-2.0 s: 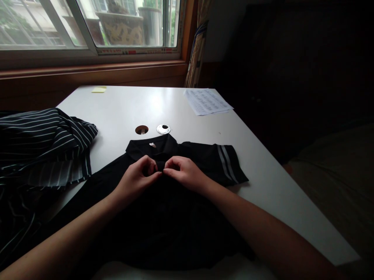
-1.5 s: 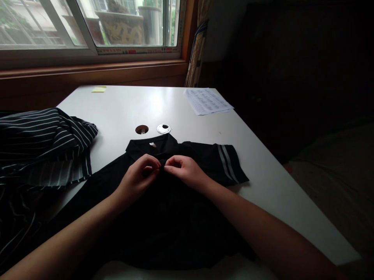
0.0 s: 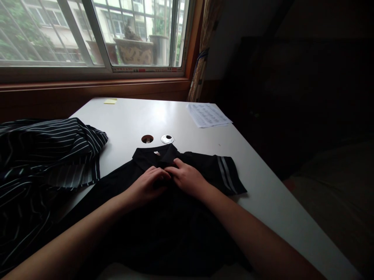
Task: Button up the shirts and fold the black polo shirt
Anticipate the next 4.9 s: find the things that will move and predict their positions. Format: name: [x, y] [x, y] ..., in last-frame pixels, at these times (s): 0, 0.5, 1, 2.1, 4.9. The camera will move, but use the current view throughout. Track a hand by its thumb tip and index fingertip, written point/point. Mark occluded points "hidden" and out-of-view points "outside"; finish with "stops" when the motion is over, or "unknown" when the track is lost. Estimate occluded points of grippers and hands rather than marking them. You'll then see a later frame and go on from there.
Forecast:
black polo shirt: [167, 214] [169, 213] [170, 239] hidden outside
left hand: [164, 186]/[169, 181] [159, 181]/[165, 169] [172, 222]/[193, 201] unknown
right hand: [175, 175]/[165, 169] [192, 169]/[188, 164] [253, 275]/[240, 272] outside outside

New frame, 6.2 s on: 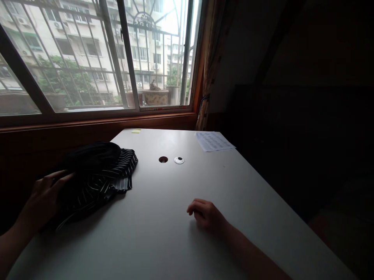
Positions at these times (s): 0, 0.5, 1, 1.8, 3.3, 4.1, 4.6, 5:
left hand: [65, 191]/[77, 174] [120, 212]/[130, 192] [164, 220]/[171, 190] unknown
right hand: [199, 214]/[190, 215] [196, 207]/[190, 198] [182, 221]/[179, 190] unknown

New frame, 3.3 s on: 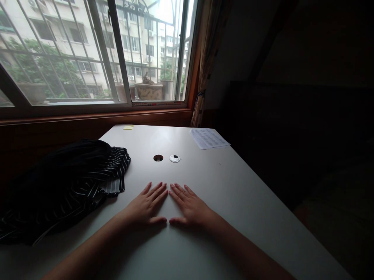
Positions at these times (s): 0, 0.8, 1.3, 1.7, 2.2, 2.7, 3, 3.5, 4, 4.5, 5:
black polo shirt: [64, 166] [64, 166] [64, 166] [64, 166] [64, 166] [64, 166] [64, 166] [64, 166] [56, 168] [84, 171] [152, 205]

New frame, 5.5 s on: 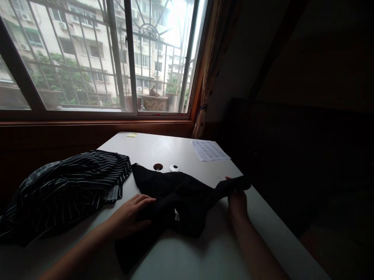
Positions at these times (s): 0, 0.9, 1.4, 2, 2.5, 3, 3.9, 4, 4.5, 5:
black polo shirt: [172, 202] [171, 202] [172, 201] [176, 227] [178, 231] [191, 227] [174, 246] [176, 250] [195, 269] [179, 208]
left hand: [147, 222]/[156, 201] [148, 215]/[153, 204] [145, 214]/[155, 197] [146, 212]/[149, 210] [148, 216]/[150, 208] [151, 216]/[158, 208] [152, 238]/[162, 203] [150, 250]/[161, 204] [125, 260]/[137, 234] [96, 110]/[107, 93]

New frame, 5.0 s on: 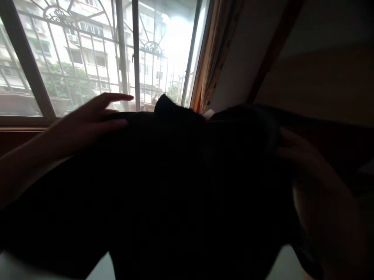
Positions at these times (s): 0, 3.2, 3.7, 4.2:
black polo shirt: [181, 198] [168, 232] [171, 230] [177, 230]

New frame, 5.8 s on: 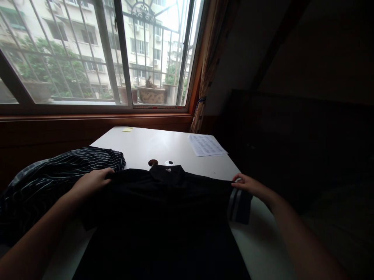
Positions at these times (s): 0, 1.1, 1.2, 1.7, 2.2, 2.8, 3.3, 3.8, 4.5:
black polo shirt: [164, 229] [164, 218] [164, 219] [164, 223] stops
left hand: [113, 179]/[115, 174] [149, 164]/[151, 162] [149, 165]/[150, 164] [132, 205]/[139, 189] [139, 205]/[144, 192] [155, 178]/[154, 170] [158, 181]/[157, 174] [157, 173]/[155, 165] [152, 177]/[151, 168]
right hand: [231, 183]/[233, 183] [180, 175]/[181, 166] [181, 176]/[181, 167] [212, 196]/[210, 184] [209, 188]/[204, 181] [175, 180]/[179, 169] [177, 180]/[179, 168] [181, 170]/[186, 164] [185, 175]/[188, 167]

